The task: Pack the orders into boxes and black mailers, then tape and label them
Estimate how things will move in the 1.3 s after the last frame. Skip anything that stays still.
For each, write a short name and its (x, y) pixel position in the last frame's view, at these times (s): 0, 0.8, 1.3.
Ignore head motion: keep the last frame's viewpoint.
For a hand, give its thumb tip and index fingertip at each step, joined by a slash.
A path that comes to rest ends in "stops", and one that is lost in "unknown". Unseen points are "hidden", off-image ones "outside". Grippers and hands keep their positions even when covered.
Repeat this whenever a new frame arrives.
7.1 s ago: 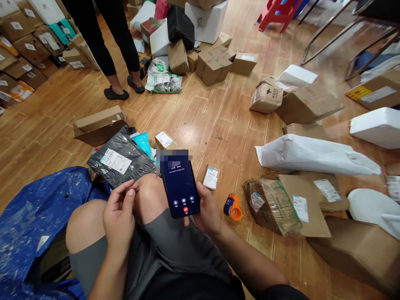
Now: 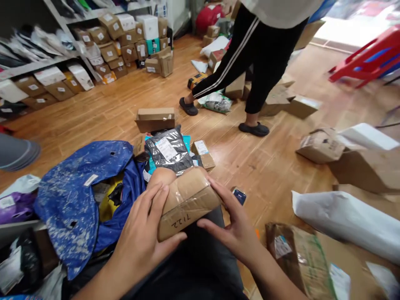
small cardboard box marked 7122: (186, 203) (190, 226) (193, 221)
left hand: (175, 229)/(167, 187) (149, 212)/(153, 211) (179, 222)/(182, 217)
right hand: (197, 218)/(210, 180) (221, 220)/(220, 233) (218, 218)/(211, 224)

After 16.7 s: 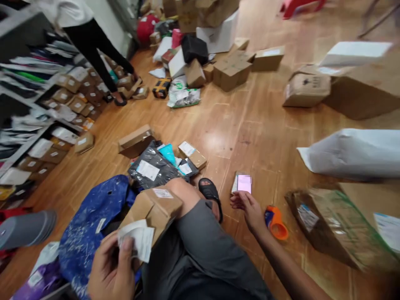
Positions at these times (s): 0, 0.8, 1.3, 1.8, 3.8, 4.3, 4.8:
small cardboard box marked 7122: hidden (137, 252) (141, 252) (145, 254) hidden (169, 269) (166, 270)
orange and blue tape dispenser: (275, 223) (275, 223) (275, 223) (275, 223) (270, 216) (274, 221) (270, 205)
white shipping label: hidden (143, 262) (173, 268) (154, 260) hidden hidden (180, 269)
right hand: (237, 189)/(231, 195) (145, 254)/(153, 249) (162, 239)/(173, 229) (141, 236)/(143, 218) (266, 215)/(268, 217) (266, 216)/(269, 219) (271, 211)/(267, 212)

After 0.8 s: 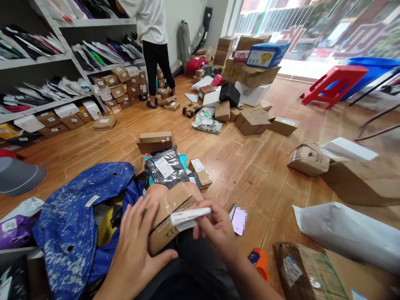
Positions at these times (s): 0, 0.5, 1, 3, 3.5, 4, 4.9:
small cardboard box marked 7122: (172, 215) (174, 216) (167, 224) hidden (186, 244) (178, 246) (175, 256)
orange and blue tape dispenser: (258, 262) (258, 262) (258, 262) (260, 258) (263, 264) (271, 238) (223, 267)
white shipping label: (189, 217) (200, 238) (180, 229) hidden hidden (190, 251) (190, 266)
left hand: (169, 239)/(159, 202) (162, 225)/(166, 202) (160, 235)/(150, 206) unknown
right hand: (197, 211)/(196, 213) (198, 212)/(202, 211) (175, 206)/(174, 196) (256, 255)/(257, 259) (256, 257)/(258, 261) (272, 242)/(265, 245) outside/(221, 276)

